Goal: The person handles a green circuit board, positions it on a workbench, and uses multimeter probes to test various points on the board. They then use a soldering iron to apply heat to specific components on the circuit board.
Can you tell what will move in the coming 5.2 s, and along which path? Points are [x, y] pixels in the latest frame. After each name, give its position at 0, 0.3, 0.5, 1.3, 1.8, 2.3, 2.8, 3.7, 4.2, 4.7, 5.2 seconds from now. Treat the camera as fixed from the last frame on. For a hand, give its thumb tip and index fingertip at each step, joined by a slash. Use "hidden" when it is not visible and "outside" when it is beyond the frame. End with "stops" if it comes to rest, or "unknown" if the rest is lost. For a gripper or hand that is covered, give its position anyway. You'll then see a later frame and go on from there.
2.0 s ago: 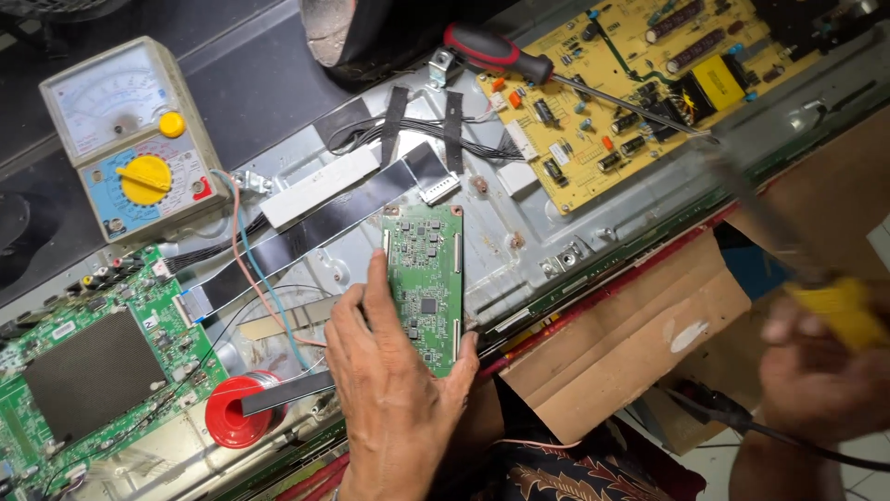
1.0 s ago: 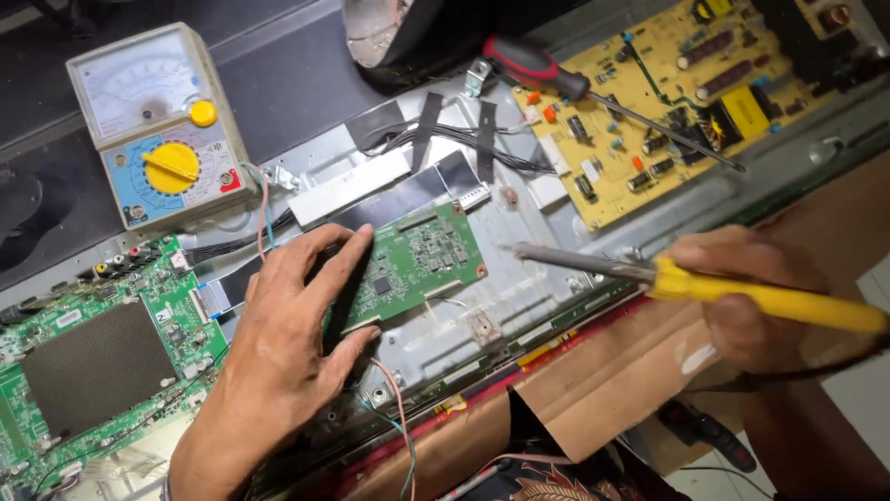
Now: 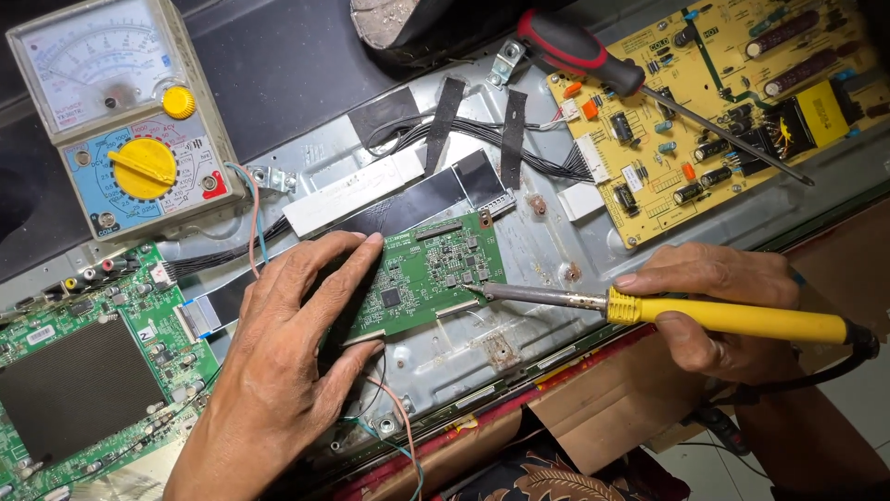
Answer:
small green circuit board: [414, 280] [416, 279] [416, 280] [417, 280] [415, 280] [416, 280] [417, 281] [419, 280] [420, 298] [404, 379] [394, 378]
yellow-handled soldering iron: [656, 310] [656, 310] [653, 310] [656, 304] [653, 303] [654, 301] [657, 299] [696, 293] outside [753, 463] [695, 420]
left hand: [377, 342]/[374, 241] [378, 343]/[376, 240] [378, 342]/[376, 240] [378, 342]/[378, 241] [378, 342]/[377, 240] [377, 342]/[375, 241] [377, 341]/[376, 241] [380, 342]/[378, 243] [402, 450]/[404, 362] outside/[464, 446] [440, 396]/[346, 395]
right hand: [655, 313]/[627, 281] [654, 314]/[626, 279] [653, 313]/[625, 280] [657, 300]/[628, 275] [653, 298]/[625, 275] [655, 288]/[625, 273] [656, 288]/[625, 272] [725, 291]/[674, 270] outside [767, 453]/[757, 442] [712, 458]/[694, 378]

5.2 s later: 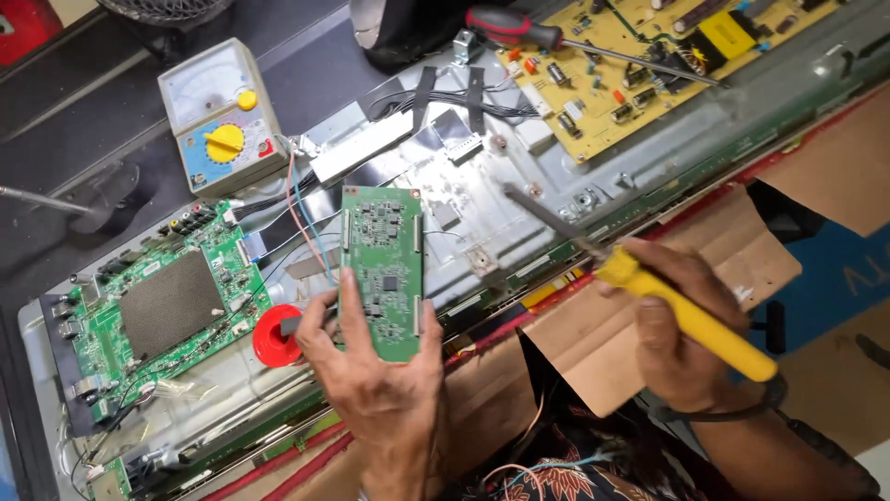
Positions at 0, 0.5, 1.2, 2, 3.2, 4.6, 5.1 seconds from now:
small green circuit board: [382, 274] [431, 290] [436, 286] [435, 285] [437, 284] [443, 292] [455, 287]
yellow-handled soldering iron: [637, 280] [565, 300] [554, 312] [541, 314] [541, 311] [859, 379] [754, 428]
left hand: [426, 303]/[341, 275] [504, 341]/[416, 307] [497, 359]/[424, 269] [496, 357]/[425, 268] [496, 357]/[424, 268] [499, 363]/[426, 270] [526, 348]/[480, 257]
right hand: [651, 303]/[635, 249] [582, 306]/[560, 269] [556, 309]/[548, 277] [542, 314]/[535, 282] [542, 312]/[535, 281] outside/[847, 356] [747, 415]/[742, 414]

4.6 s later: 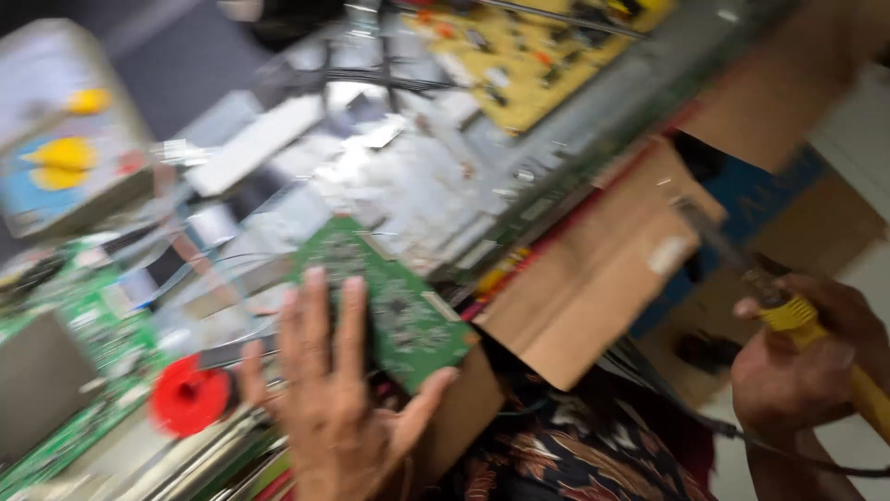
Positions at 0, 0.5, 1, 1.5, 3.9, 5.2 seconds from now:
small green circuit board: [381, 306] [393, 298] [366, 301] [366, 301] [367, 289] [367, 288]
yellow-handled soldering iron: [795, 320] [697, 366] [738, 305] [654, 336] [748, 345] [476, 286]
left hand: [456, 370]/[357, 283] [482, 347]/[417, 255] [272, 365]/[254, 322] [284, 305]/[256, 303] [334, 253]/[326, 260] [331, 251]/[326, 260]
right hand: [837, 361]/[780, 297] [690, 356]/[685, 355] [769, 331]/[723, 300] [683, 365]/[643, 289] [737, 317]/[711, 343] [481, 278]/[464, 241]

